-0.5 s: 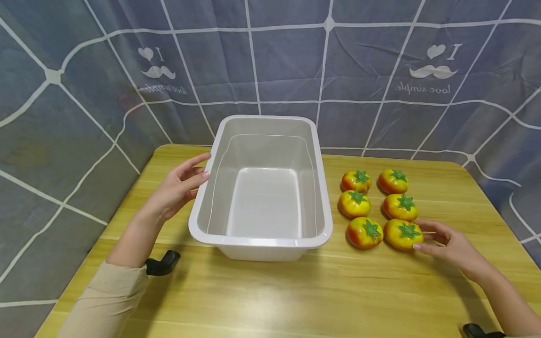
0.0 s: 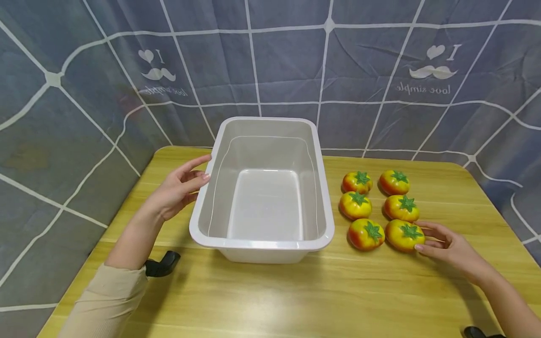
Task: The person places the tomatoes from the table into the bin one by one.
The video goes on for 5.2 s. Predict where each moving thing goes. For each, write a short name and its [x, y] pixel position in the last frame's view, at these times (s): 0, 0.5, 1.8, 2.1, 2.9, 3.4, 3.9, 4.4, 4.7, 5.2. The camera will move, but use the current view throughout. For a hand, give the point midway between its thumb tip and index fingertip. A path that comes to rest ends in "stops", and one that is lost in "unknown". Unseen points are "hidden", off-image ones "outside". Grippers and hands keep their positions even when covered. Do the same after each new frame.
yellow-red tomato: [405, 236] [405, 235] [382, 158] [370, 145] [334, 116] [312, 104] [289, 98] [268, 102] [255, 112] [252, 130]
right hand: [414, 235] [415, 234] [392, 157] [379, 142] [343, 112] [319, 98] [296, 93] [274, 97] [261, 107] [257, 125]

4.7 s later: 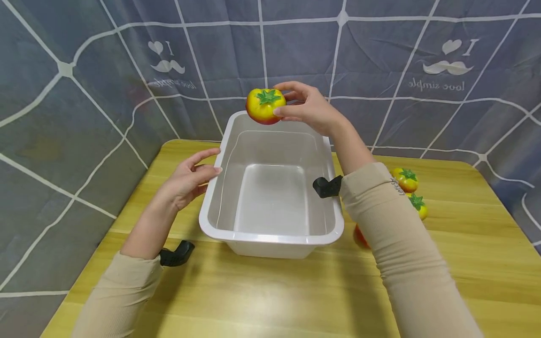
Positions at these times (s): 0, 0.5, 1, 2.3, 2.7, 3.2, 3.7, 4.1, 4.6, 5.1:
yellow-red tomato: [265, 106] [262, 125] [263, 143] [279, 167] stops
right hand: [272, 101] [267, 120] [270, 127] [373, 121] [410, 147] [421, 181] [422, 197] [416, 199] [410, 199] [410, 202]

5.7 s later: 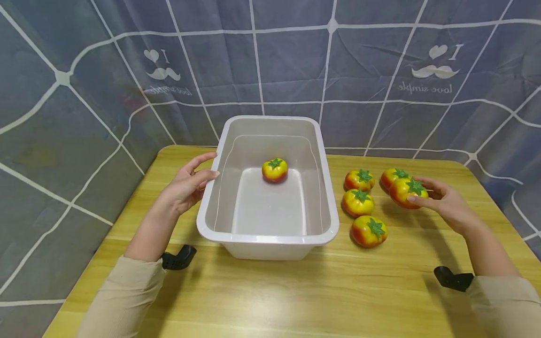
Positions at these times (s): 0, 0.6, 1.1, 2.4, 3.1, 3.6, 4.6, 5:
yellow-red tomato: [408, 192] [383, 159] [354, 141] [304, 141] [304, 140] [265, 230] stops
right hand: [408, 188] [385, 154] [354, 134] [307, 137] [309, 136] [309, 135] [390, 155] [405, 170]

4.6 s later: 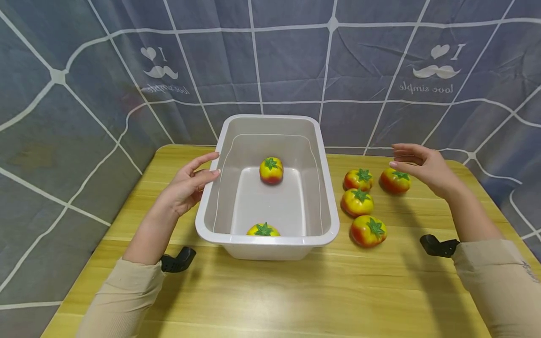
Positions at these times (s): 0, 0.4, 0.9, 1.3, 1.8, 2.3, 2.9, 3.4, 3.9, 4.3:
yellow-red tomato: [395, 181] [395, 181] [395, 181] [395, 179] [394, 180] [394, 180] [394, 169] [391, 163] [387, 156] [378, 148]
right hand: [391, 156] [405, 171] [408, 182] [403, 182] [401, 180] [401, 180] [400, 172] [397, 163] [390, 156] [383, 146]

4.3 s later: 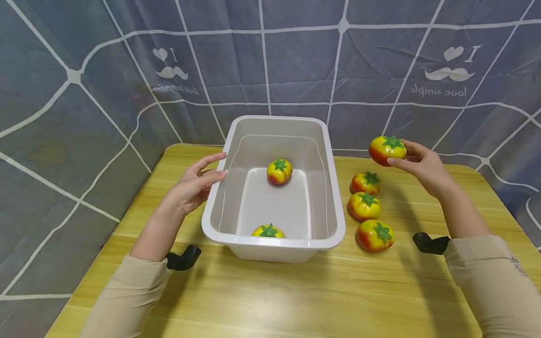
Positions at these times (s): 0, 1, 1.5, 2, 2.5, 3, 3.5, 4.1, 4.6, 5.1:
yellow-red tomato: [387, 151] [346, 131] [334, 128] [320, 129] [316, 131] [312, 135] [312, 137] [276, 198] stops
right hand: [392, 150] [352, 128] [338, 127] [324, 128] [319, 131] [317, 134] [316, 136] [328, 138] [362, 156] [378, 181]

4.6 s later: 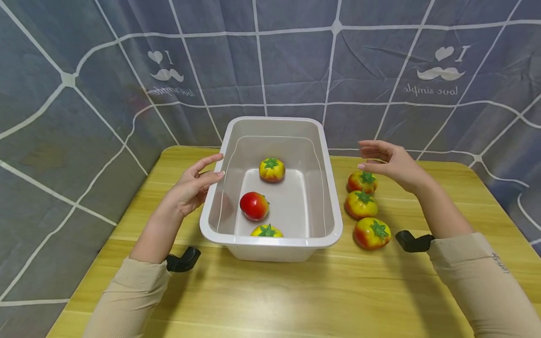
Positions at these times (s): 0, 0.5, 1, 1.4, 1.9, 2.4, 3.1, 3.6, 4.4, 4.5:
yellow-red tomato: [361, 205] [361, 205] [361, 205] [361, 205] [360, 204] [361, 204] [360, 204] [361, 201] [365, 186] [366, 185]
right hand: [357, 155] [373, 180] [375, 194] [371, 198] [369, 200] [366, 201] [365, 202] [366, 199] [372, 184] [372, 182]

